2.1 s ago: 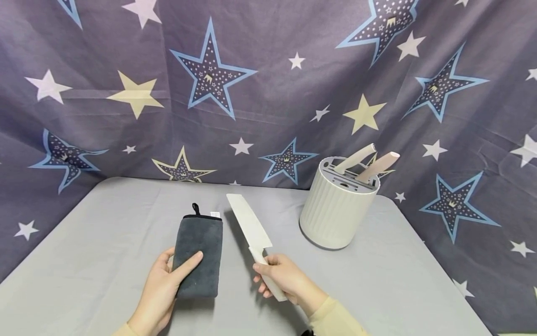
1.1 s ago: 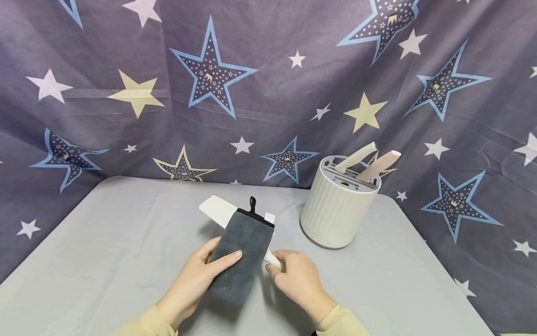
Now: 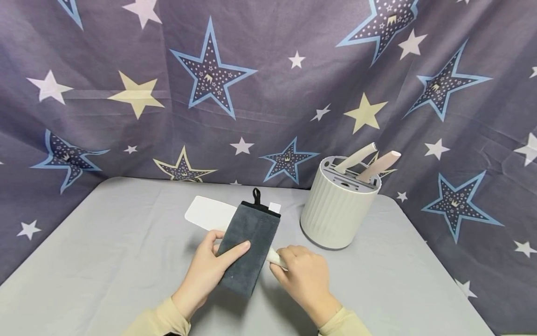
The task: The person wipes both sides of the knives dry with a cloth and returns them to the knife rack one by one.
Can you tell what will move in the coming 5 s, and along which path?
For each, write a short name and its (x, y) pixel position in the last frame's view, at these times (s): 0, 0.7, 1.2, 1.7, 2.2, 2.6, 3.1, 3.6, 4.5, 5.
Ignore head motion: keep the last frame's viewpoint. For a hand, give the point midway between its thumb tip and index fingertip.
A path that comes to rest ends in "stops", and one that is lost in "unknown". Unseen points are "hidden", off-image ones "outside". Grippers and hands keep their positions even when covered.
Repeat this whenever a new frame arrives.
dark gray folded cloth: (247, 247) (239, 243) (228, 235) (212, 229) (204, 225) (207, 227) (221, 234) (235, 241) (248, 250) (248, 249)
white cleaver knife: (247, 235) (249, 233) (256, 232) (260, 231) (262, 231) (261, 232) (260, 232) (257, 231) (252, 237) (251, 238)
left hand: (236, 238) (225, 235) (214, 228) (199, 222) (191, 219) (195, 222) (210, 228) (223, 235) (237, 242) (236, 242)
right hand: (270, 257) (275, 255) (278, 255) (283, 256) (285, 257) (284, 255) (281, 256) (278, 257) stops

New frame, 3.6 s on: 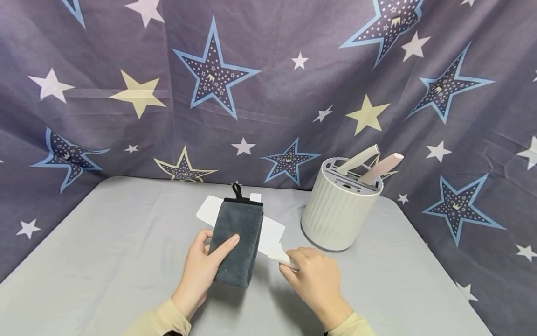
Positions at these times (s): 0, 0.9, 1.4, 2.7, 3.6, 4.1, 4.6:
dark gray folded cloth: (236, 242) (249, 251) (250, 250) (239, 244) (230, 241) (218, 236) (205, 230)
left hand: (225, 236) (239, 243) (237, 243) (225, 236) (218, 233) (207, 228) (193, 222)
right hand: (279, 259) (277, 259) (276, 260) (281, 259) (287, 255) (288, 253) (291, 252)

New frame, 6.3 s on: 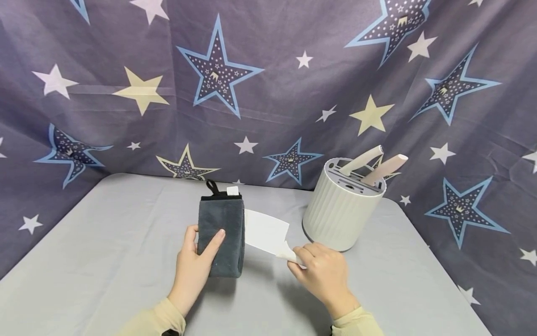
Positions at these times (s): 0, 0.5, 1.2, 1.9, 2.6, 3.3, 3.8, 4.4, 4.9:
dark gray folded cloth: (222, 236) (234, 242) (249, 252) (253, 256) (253, 265) (238, 271) (243, 265) (247, 268) (247, 269)
white cleaver knife: (263, 232) (261, 232) (256, 235) (254, 238) (264, 221) (276, 212) (262, 223) (247, 234) (245, 241)
left hand: (211, 228) (225, 233) (240, 241) (244, 246) (248, 250) (237, 249) (240, 254) (245, 256) (242, 261)
right hand: (288, 253) (286, 253) (282, 254) (281, 255) (287, 249) (293, 247) (282, 256) (275, 263) (278, 270)

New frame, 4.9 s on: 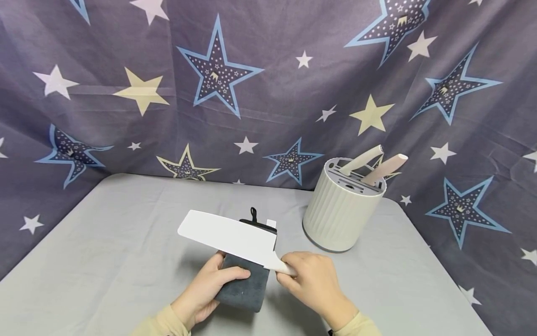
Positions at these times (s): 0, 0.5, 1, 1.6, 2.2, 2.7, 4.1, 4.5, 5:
dark gray folded cloth: (247, 269) (248, 269) (248, 269) (240, 267) (223, 262) (211, 256) (188, 251) (195, 252) (206, 255)
white cleaver knife: (245, 241) (247, 243) (251, 246) (255, 246) stops
left hand: (242, 261) (243, 259) (242, 260) (233, 254) (217, 250) (206, 248) (186, 245) (193, 247) (203, 250)
right hand: (278, 270) (280, 272) (287, 272) (292, 273) stops

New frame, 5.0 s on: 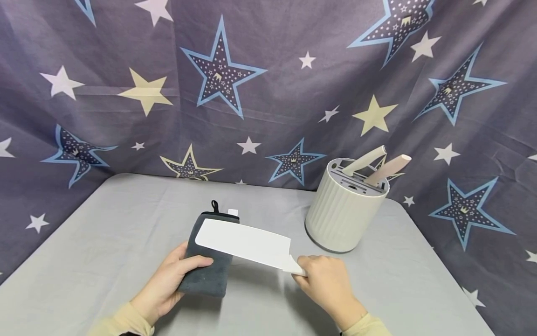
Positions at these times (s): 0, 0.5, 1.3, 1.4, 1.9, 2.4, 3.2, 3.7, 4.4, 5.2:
dark gray folded cloth: (209, 255) (220, 262) (238, 269) (240, 269) (244, 272) (245, 273) (236, 269) (226, 263) (211, 252) (199, 242)
white cleaver knife: (260, 245) (255, 245) (250, 245) (249, 246) (246, 247) (245, 248) (251, 248) (256, 247) (263, 247) (270, 245)
left hand: (206, 249) (216, 255) (234, 262) (236, 263) (242, 267) (243, 267) (231, 259) (221, 254) (207, 246) (195, 237)
right hand: (296, 272) (292, 271) (287, 271) (286, 271) (282, 272) (282, 274) (287, 273) (291, 273) (298, 274) (306, 275)

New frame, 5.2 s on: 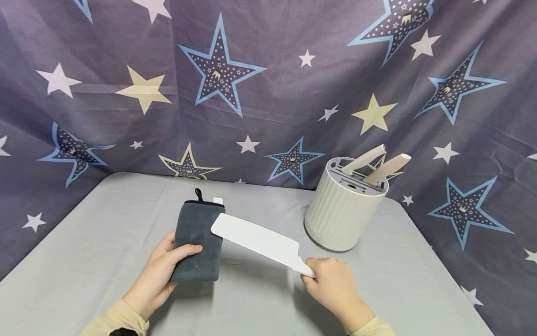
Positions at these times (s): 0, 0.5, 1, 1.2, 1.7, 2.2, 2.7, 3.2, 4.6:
dark gray folded cloth: (198, 242) (201, 242) (206, 243) (208, 244) (216, 246) (229, 251) (249, 253) (256, 249) (271, 263)
white cleaver knife: (269, 245) (271, 237) (275, 230) (276, 226) (282, 222) (284, 219) (276, 222) (272, 225) (285, 212)
left hand: (194, 236) (195, 236) (201, 239) (203, 239) (211, 240) (222, 245) (239, 248) (249, 249) (261, 273)
right hand: (306, 275) (295, 275) (281, 268) (279, 263) (275, 252) (276, 245) (268, 248) (261, 250) (278, 237)

